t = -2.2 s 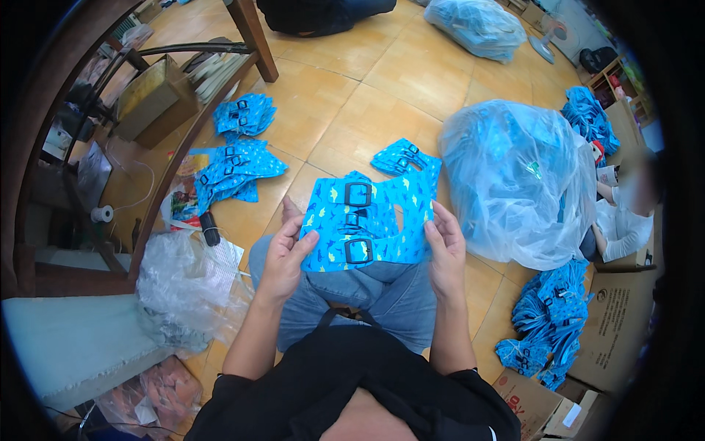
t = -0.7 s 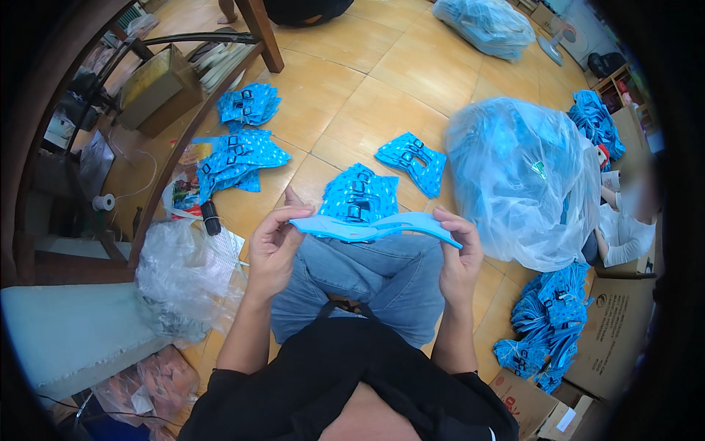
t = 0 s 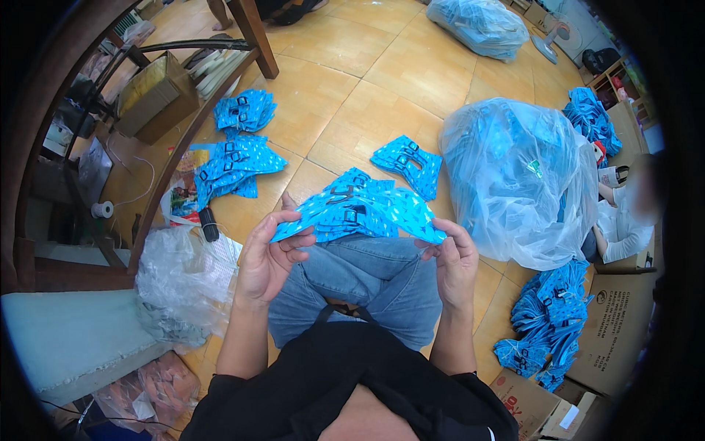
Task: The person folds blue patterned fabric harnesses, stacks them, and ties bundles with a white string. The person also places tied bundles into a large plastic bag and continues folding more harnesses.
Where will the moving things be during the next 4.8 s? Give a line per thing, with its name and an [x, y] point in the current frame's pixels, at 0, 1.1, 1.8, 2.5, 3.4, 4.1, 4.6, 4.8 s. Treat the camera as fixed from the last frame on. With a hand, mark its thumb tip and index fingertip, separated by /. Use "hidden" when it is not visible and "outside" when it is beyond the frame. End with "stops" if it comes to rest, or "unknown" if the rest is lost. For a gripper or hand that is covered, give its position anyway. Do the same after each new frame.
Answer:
blue patterned fabric harness with black buckles: [358, 213] [348, 238] [366, 256] [345, 236] [331, 232] [390, 164] [406, 161] [407, 164]
left hand: [266, 220]/[294, 214] [358, 267]/[363, 238] [349, 270]/[351, 233] [353, 271]/[339, 226] [337, 256]/[324, 211] [324, 255]/[319, 230] [329, 243]/[319, 222] [329, 227]/[322, 208]
right hand: [445, 239]/[433, 221] [387, 245]/[385, 227] [392, 241]/[396, 221] [351, 298]/[362, 237] [347, 294]/[352, 242] [403, 209]/[412, 184] [401, 181]/[407, 164] [398, 179]/[401, 163]

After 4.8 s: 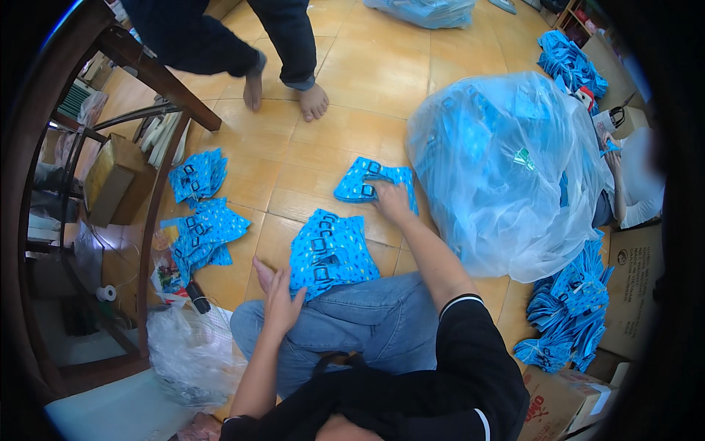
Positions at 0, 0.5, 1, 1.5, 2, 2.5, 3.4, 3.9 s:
blue patterned fabric harness with black buckles: [333, 260] [330, 270] [352, 278] [368, 297] [341, 331] [304, 369] [363, 389] [333, 371]
left hand: [301, 288]/[290, 269] [311, 284]/[308, 273] [292, 287]/[294, 267] [295, 308]/[295, 283] [267, 344]/[268, 331] [239, 374]/[237, 363] [296, 401]/[290, 384] [278, 382]/[278, 372]
right hand: [371, 204]/[371, 186] [354, 267]/[366, 244] [409, 270]/[403, 258] [438, 281]/[429, 266] [412, 317]/[412, 311] [386, 350]/[384, 349] [427, 362]/[419, 344] [413, 367]/[416, 345]

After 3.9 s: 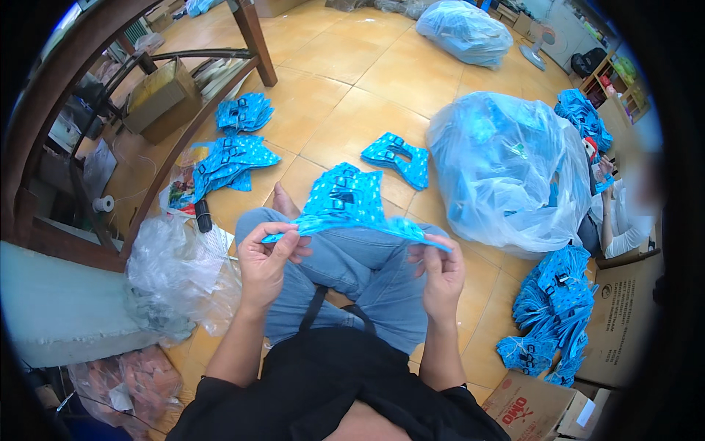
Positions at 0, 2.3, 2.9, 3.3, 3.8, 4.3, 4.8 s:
blue patterned fabric harness with black buckles: [357, 224] [330, 237] [337, 233] [333, 238] [329, 248] [338, 228] [334, 222]
left hand: [294, 235]/[296, 229] [318, 259]/[333, 239] [328, 276]/[333, 251] [318, 256]/[335, 248] [309, 254]/[334, 253] [295, 247]/[299, 238] [289, 237]/[284, 215]
right hand: [428, 249]/[430, 230] [365, 244]/[354, 235] [329, 263]/[350, 223] [332, 255]/[345, 225] [358, 242]/[354, 230] [383, 244]/[383, 234] [385, 244]/[386, 233]

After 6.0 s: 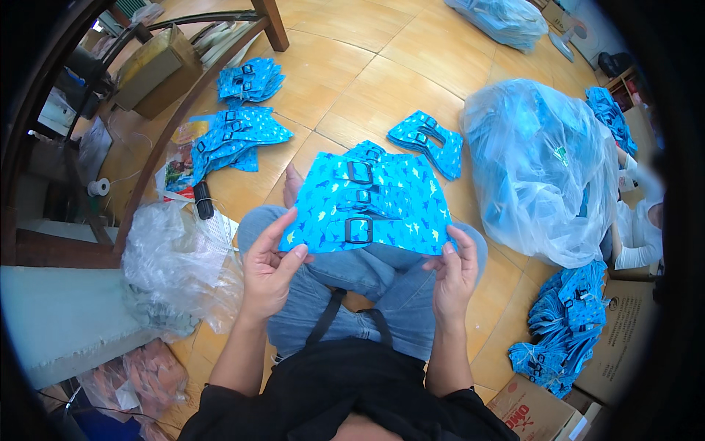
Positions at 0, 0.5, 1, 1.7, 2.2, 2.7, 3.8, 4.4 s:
blue patterned fabric harness with black buckles: [368, 206] [368, 193] [429, 140] stops
blue patterned fabric harness with black buckles: [369, 187] [369, 187] [369, 187] [369, 187] [379, 184] [388, 190] [358, 218] [354, 219]
left hand: [304, 249]/[293, 209] [298, 236]/[291, 204] [288, 216]/[279, 206] [290, 212]/[283, 203] [283, 215]/[276, 207] [287, 222]/[283, 205] [288, 243]/[289, 217] [294, 251]/[292, 221]
right hand: [451, 244]/[448, 226] [434, 218]/[433, 205] [450, 158]/[450, 156] [435, 160]/[439, 159] [362, 218]/[363, 195] [387, 203]/[386, 190] unknown

